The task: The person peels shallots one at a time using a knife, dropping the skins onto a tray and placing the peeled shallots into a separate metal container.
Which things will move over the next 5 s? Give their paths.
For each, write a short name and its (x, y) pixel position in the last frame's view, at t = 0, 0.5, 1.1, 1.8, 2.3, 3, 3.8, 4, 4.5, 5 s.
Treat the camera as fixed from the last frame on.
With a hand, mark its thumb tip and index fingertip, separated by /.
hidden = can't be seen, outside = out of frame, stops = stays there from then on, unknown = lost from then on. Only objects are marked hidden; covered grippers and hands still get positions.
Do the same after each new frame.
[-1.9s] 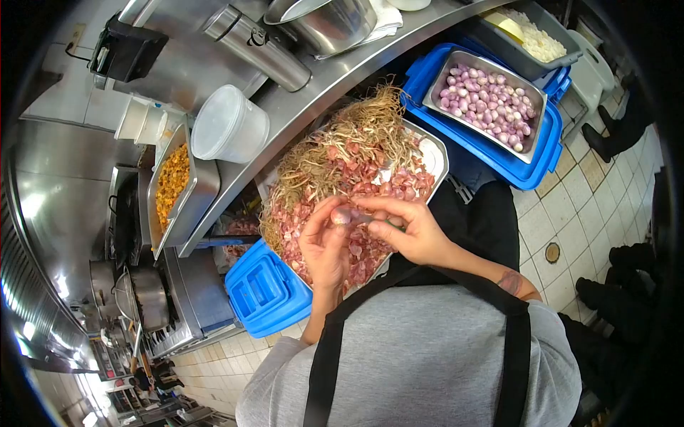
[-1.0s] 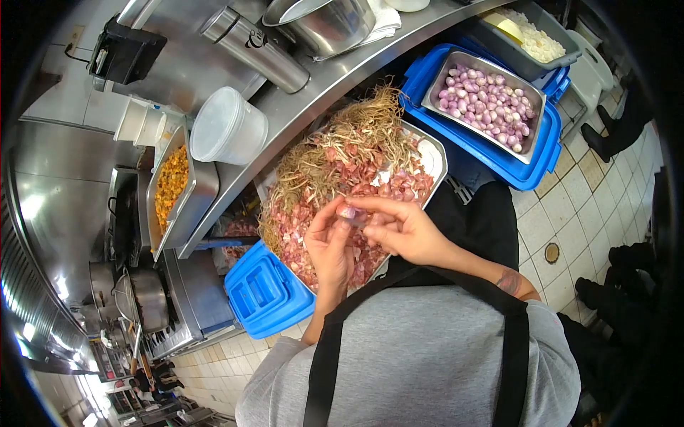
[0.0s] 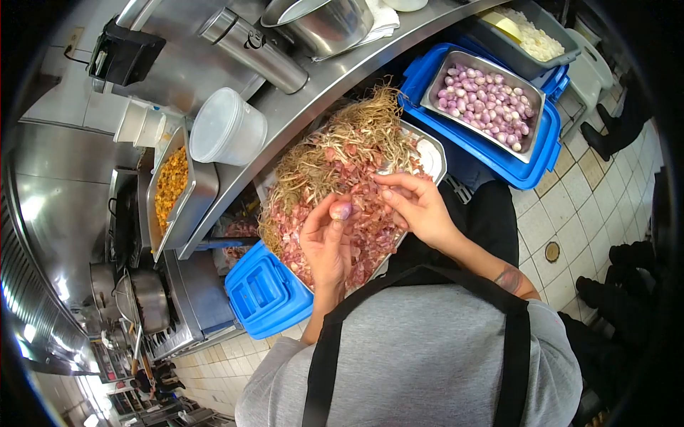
green-handled paring knife: (389, 189) (365, 229) (362, 226) (374, 211) (372, 216) (370, 210) (364, 224) stops
round purple shallot: (341, 210) (336, 221) (345, 226) (346, 215) (349, 218) (341, 212) (342, 224) (344, 224) (343, 217) (346, 219)
left hand: (340, 219)/(332, 195) (344, 231)/(330, 212) (354, 234)/(337, 220) (343, 225)/(337, 200) (353, 227)/(341, 203) (341, 221)/(327, 199) (348, 231)/(333, 217) (351, 237)/(334, 219) (350, 230)/(331, 212) (356, 233)/(336, 219)
right hand: (384, 200)/(371, 184) (371, 239)/(356, 216) (369, 231)/(357, 220) (374, 218)/(362, 194) (375, 227)/(359, 213) (376, 219)/(360, 197) (371, 231)/(352, 214) (376, 220)/(354, 211) (371, 232)/(351, 206) (371, 233)/(356, 207)

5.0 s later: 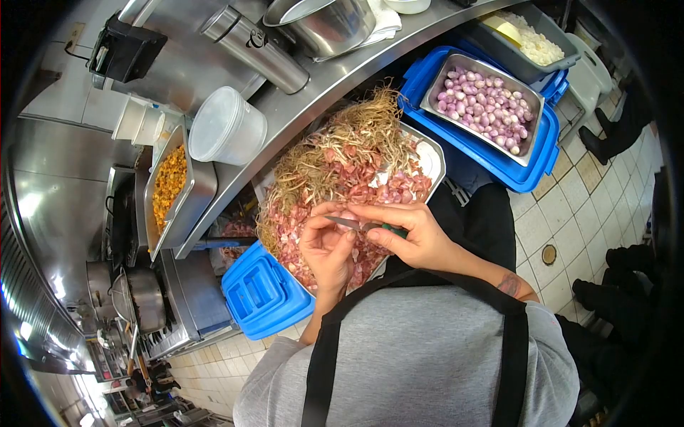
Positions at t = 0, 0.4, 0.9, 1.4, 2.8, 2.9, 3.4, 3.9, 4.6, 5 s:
green-handled paring knife: (368, 226) (366, 225) (373, 215) (364, 229) (365, 224) (369, 222) (371, 214) (365, 226) (371, 226) (377, 196)
left hand: (356, 234)/(336, 219) (353, 235)/(333, 221) (347, 235)/(333, 214) (347, 233)/(334, 214) (346, 229)/(343, 208) (349, 230)/(343, 208) (339, 222)/(327, 202) (343, 228)/(331, 209) (347, 226)/(335, 202) (339, 223)/(330, 194)
right hand: (371, 234)/(356, 208) (371, 233)/(354, 212) (375, 224)/(361, 200) (371, 238)/(355, 216) (369, 228)/(354, 211) (373, 226)/(354, 216) (373, 221)/(361, 202) (369, 234)/(354, 216) (374, 223)/(353, 214) (380, 203)/(367, 187)

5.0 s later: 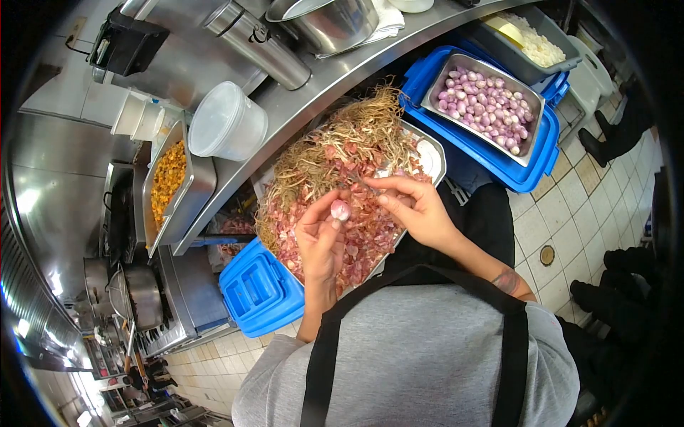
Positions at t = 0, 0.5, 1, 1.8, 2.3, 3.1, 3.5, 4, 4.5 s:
green-handled paring knife: (379, 193) (366, 221) (377, 209) (364, 222) (378, 199) (367, 224) (382, 195) (367, 220) (378, 199)
round purple shallot: (340, 210) (338, 213) (345, 215) (338, 210) (343, 209) (345, 216) (351, 219) (341, 206) (347, 210)
left hand: (341, 219)/(331, 190) (350, 226)/(332, 200) (348, 230)/(331, 197) (342, 224)/(327, 197) (350, 224)/(332, 195) (356, 231)/(342, 204) (357, 232)/(340, 198) (346, 220)/(329, 195) (351, 224)/(334, 200)
right hand: (382, 200)/(369, 184) (372, 231)/(355, 208) (378, 206)/(359, 191) (370, 230)/(353, 212) (381, 208)/(367, 185) (375, 232)/(356, 214) (382, 201)/(364, 186) (372, 227)/(355, 202) (378, 211)/(360, 192)

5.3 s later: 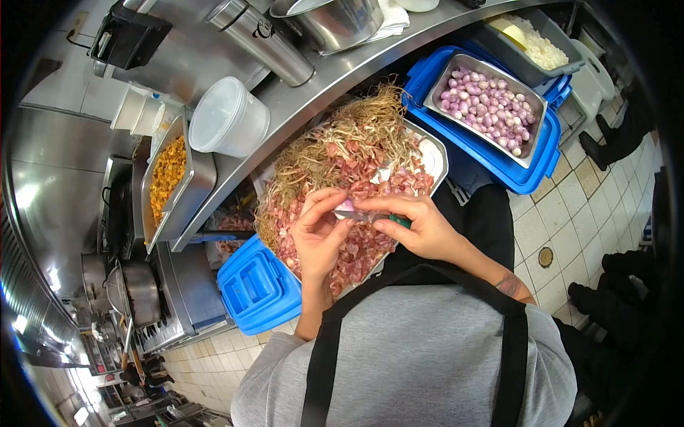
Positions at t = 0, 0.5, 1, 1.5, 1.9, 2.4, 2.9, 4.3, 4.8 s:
green-handled paring knife: (374, 217) (384, 195) (400, 195) (410, 188) (393, 188) (394, 188) (392, 190) (356, 220) (360, 212)
round purple shallot: (344, 207) (347, 205) (388, 191) hidden hidden hidden hidden hidden hidden
left hand: (355, 222)/(344, 195) (355, 216)/(343, 189) (391, 197)/(390, 181) (436, 150)/(429, 125) (337, 206)/(337, 200) (327, 189)/(324, 183) (361, 188)/(354, 178) (336, 211)/(329, 205) (341, 208)/(334, 204)
right hand: (379, 224)/(365, 204) (387, 207)/(371, 193) (406, 200)/(397, 185) (413, 197)/(406, 182) (400, 197)/(386, 180) (400, 196)/(392, 181) (399, 199)/(391, 183) (344, 210)/(337, 204) (349, 204)/(344, 202)

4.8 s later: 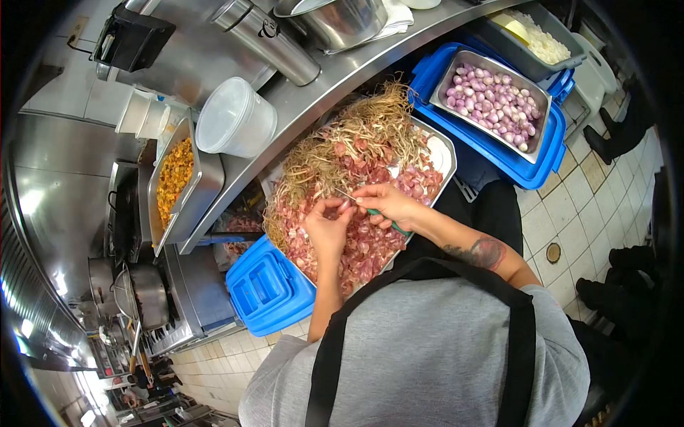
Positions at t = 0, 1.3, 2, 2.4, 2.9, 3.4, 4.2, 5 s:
green-handled paring knife: (371, 210) (378, 190) (378, 202) (385, 196) (390, 177) (380, 194) (387, 197) (380, 213)
small pale shallot: (344, 206) (347, 191) (363, 199) (363, 194) (356, 197) (350, 195) (354, 205) (356, 208)
left hand: (351, 206)/(344, 203) (346, 198)/(336, 187) (368, 207)/(358, 204) (358, 201)/(355, 184) (367, 201)/(354, 182) (356, 203)/(343, 184) (358, 215)/(340, 190) (365, 219)/(353, 199)
right hand: (360, 202)/(354, 200) (379, 198)/(370, 167) (379, 203)/(369, 191) (389, 194)/(379, 192) (388, 183)/(383, 174) (381, 202)/(372, 187) (388, 194)/(369, 184) (386, 219)/(368, 201)

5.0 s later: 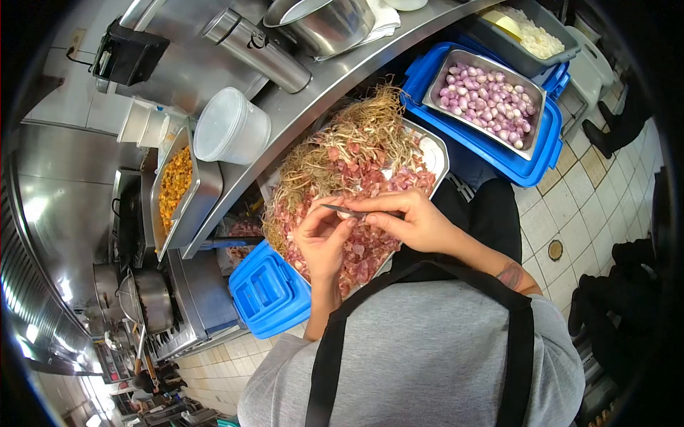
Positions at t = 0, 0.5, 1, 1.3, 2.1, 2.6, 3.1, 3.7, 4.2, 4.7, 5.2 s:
green-handled paring knife: (366, 216) (374, 205) (368, 211) (370, 215) (387, 182) (375, 214) (378, 205) (384, 188) (380, 198) (372, 215) (371, 219)
small pale shallot: (344, 211) (338, 203) (352, 213) (349, 209) (351, 208) (351, 206) (354, 210) (358, 206) (345, 202) (338, 205) (343, 212)
left hand: (353, 221)/(341, 202) (339, 211)/(328, 192) (355, 223)/(345, 205) (352, 221)/(340, 201) (355, 222)/(344, 199) (345, 215)/(340, 191) (349, 214)/(339, 183) (347, 212)/(350, 192) (350, 210)/(340, 186) (342, 210)/(332, 188) (350, 220)/(341, 197)
right hand: (372, 221)/(354, 204) (374, 213)/(358, 189) (375, 221)/(357, 201) (376, 224)/(357, 204) (385, 188)/(372, 177) (377, 221)/(361, 191) (380, 210)/(364, 196) (387, 196)/(374, 177) (383, 207)/(371, 182) (376, 225)/(358, 202) (374, 228)/(362, 207)

